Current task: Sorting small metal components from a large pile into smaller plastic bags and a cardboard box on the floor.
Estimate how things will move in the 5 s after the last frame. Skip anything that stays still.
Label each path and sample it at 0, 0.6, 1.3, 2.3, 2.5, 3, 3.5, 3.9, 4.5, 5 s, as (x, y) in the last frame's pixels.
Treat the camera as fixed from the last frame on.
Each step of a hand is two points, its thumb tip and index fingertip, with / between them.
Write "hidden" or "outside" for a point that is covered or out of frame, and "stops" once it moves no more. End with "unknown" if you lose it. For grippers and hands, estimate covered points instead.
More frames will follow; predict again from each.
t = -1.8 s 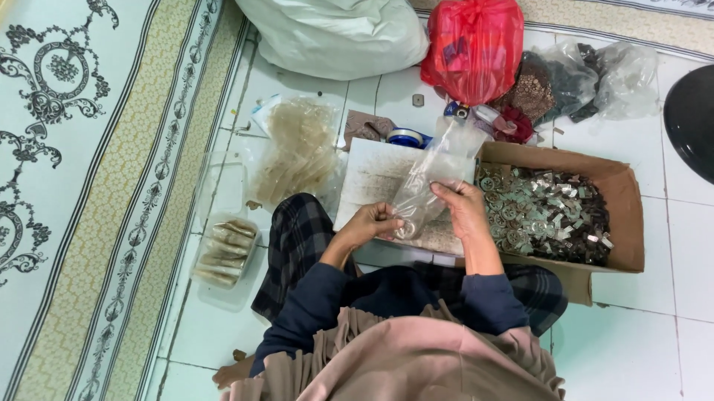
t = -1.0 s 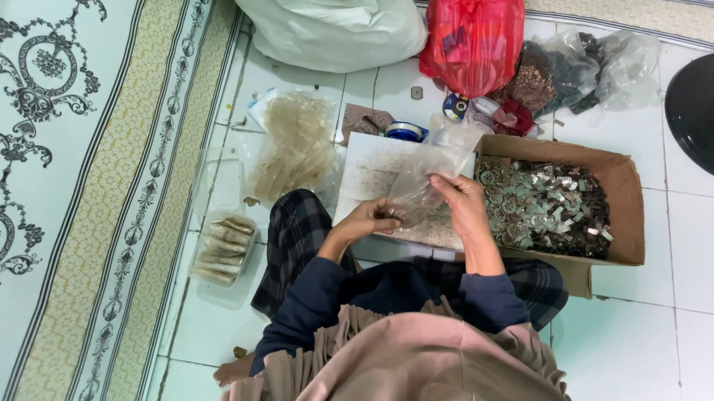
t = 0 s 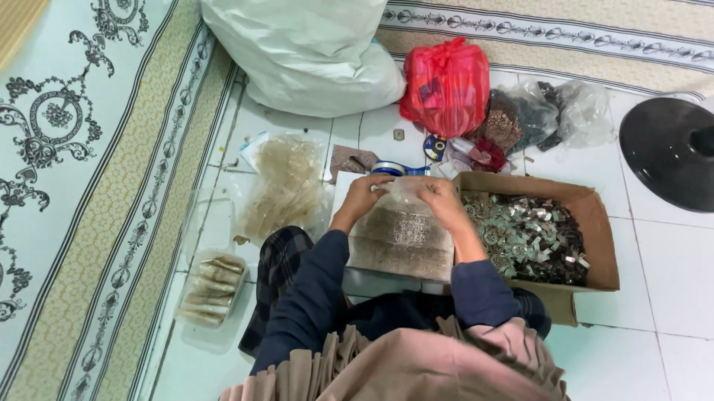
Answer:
clear plastic bag of metal rings: (402, 197) (402, 235) (398, 237) (398, 238) (397, 238) (398, 237) (400, 239) (398, 227) stops
left hand: (385, 193)/(394, 179) (380, 256)/(393, 243) (384, 270)/(393, 255) (366, 263)/(397, 247) (367, 264)/(397, 248) (377, 265)/(399, 251) (383, 262)/(391, 254) (384, 233)/(382, 236) (394, 260)/(398, 240) (384, 249)/(395, 239)
right hand: (413, 188)/(406, 186) (406, 276)/(393, 262) (413, 276)/(408, 268) (384, 292)/(380, 272) (385, 277)/(381, 270) (391, 286)/(388, 278) (413, 271)/(405, 257) (407, 239)/(409, 243) (408, 239)/(420, 220) (398, 258)/(404, 238)

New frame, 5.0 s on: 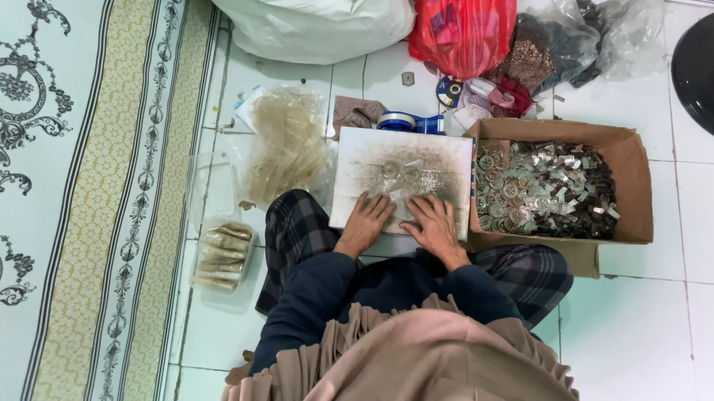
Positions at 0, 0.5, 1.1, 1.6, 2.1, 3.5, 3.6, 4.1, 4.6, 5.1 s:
right hand: (400, 224)/(405, 202) (416, 209)/(418, 199) (412, 218)/(413, 204) (413, 202)/(419, 200) (410, 207)/(413, 198) (440, 151)/(439, 145) (442, 133)/(442, 127) (432, 130)/(430, 126) stops

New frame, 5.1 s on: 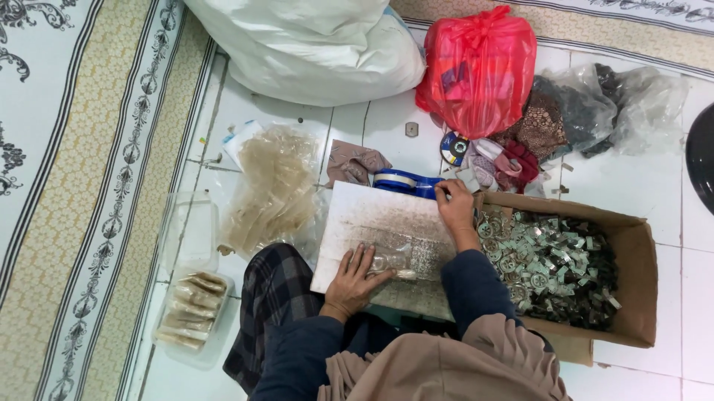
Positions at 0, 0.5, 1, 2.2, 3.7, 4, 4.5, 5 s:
clear plastic bag of metal rings: (394, 258) (395, 258) (394, 257) (395, 256) (395, 266) (396, 277) (275, 298) (199, 309)
left hand: (374, 277)/(397, 268) (374, 277)/(398, 267) (374, 277)/(398, 266) (376, 270)/(395, 259) (385, 277)/(398, 268) (395, 282)/(396, 269) (278, 284)/(265, 269) (197, 302)/(183, 287)
right hand: (436, 187)/(436, 186) (447, 187)/(444, 178) (452, 184)/(461, 168) (421, 224)/(427, 187) (404, 261)/(413, 238) (411, 268)/(415, 248) (298, 293)/(295, 279) (233, 314)/(224, 292)

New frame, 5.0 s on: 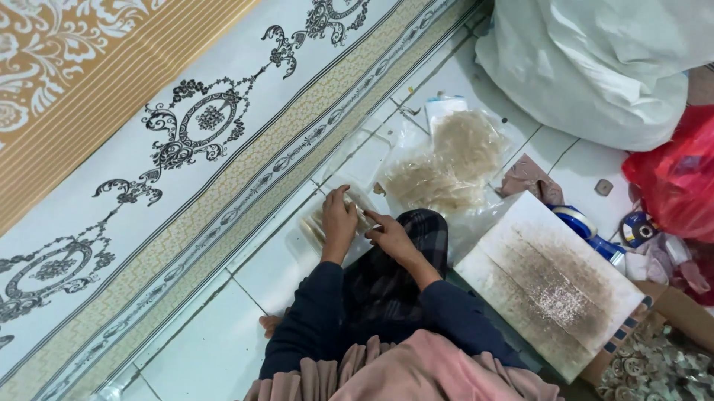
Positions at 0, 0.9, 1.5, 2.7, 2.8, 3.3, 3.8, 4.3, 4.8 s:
clear plastic bag of metal rings: (357, 209) (344, 195) stops
mauve cloth rag: (529, 180) (529, 180) (517, 182) (507, 291) (532, 288) (512, 274) (507, 270) (486, 238) (484, 232)
left hand: (352, 203)/(348, 185) (509, 252)/(522, 245) (520, 266)/(529, 256) (508, 278)/(513, 270) (512, 293)/(516, 283) (521, 293)/(519, 275) (523, 292)/(516, 268) (520, 255)/(504, 231) (484, 229)/(473, 206)
right hand: (367, 232)/(366, 211) (525, 270)/(527, 256) (529, 193)/(534, 194) (567, 341)/(585, 310) (528, 325)/(554, 295) (563, 338)/(540, 310) (584, 324)/(532, 312) (508, 303)/(496, 286) (521, 243)/(527, 235)

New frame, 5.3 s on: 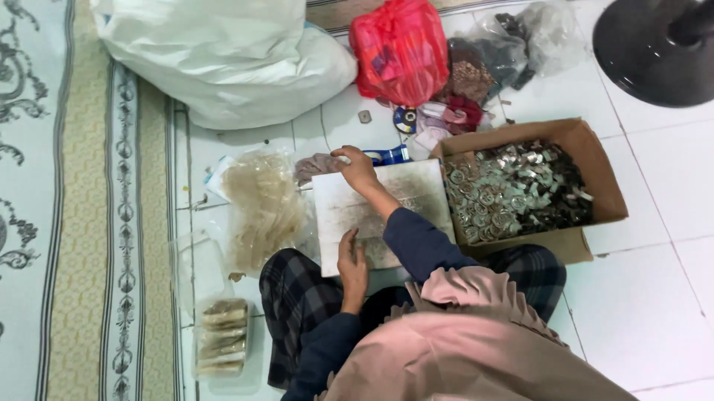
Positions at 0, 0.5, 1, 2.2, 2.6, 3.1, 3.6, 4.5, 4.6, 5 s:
round silver metal buckle: hidden hidden hidden hidden hidden (484, 212) (423, 195) (398, 195) stops
round silver metal buckle: hidden hidden hidden hidden hidden (495, 221) (448, 196) (411, 191) stops
left hand: (358, 245)/(356, 227) (442, 223)/(453, 211) (473, 202)/(474, 180) (472, 209)/(475, 199) (473, 233)/(476, 228) (493, 218)/(491, 207) (430, 198)/(429, 190) (484, 202)/(492, 187) (484, 207)/(488, 193) (477, 208)/(484, 195)
right hand: (334, 162)/(331, 154) (492, 194)/(488, 188) (502, 190)/(499, 180) (486, 199)/(481, 192) (504, 217)/(493, 211) (507, 215)/(506, 207) (452, 197)/(452, 187) (499, 193)/(496, 183) (502, 201)/(502, 191) (491, 210)/(495, 195)

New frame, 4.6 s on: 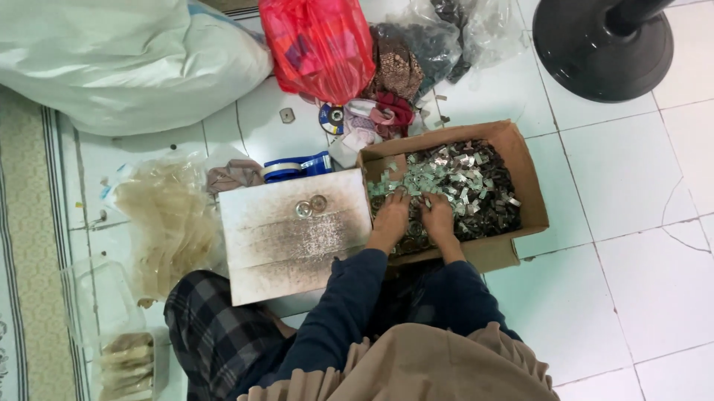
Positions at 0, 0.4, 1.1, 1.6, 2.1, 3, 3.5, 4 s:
round silver metal buckle: hidden hidden hidden (381, 233) (323, 230) (309, 227) stops
round silver metal buckle: hidden hidden hidden (424, 229) (352, 223) (325, 221) stops
left hand: (405, 212)/(409, 197) (402, 212)/(408, 197) (407, 213)/(407, 207) (389, 235)/(388, 231) (328, 234)/(327, 230) (399, 215)/(407, 199) (393, 209)/(392, 206) (399, 225)/(403, 218)
right hand: (424, 204)/(424, 193) (417, 212)/(421, 196) (418, 219)/(418, 216) (417, 228)/(422, 222) (357, 222)/(358, 214) (412, 188)/(410, 181) (404, 194)/(405, 180) (418, 215)/(413, 203)

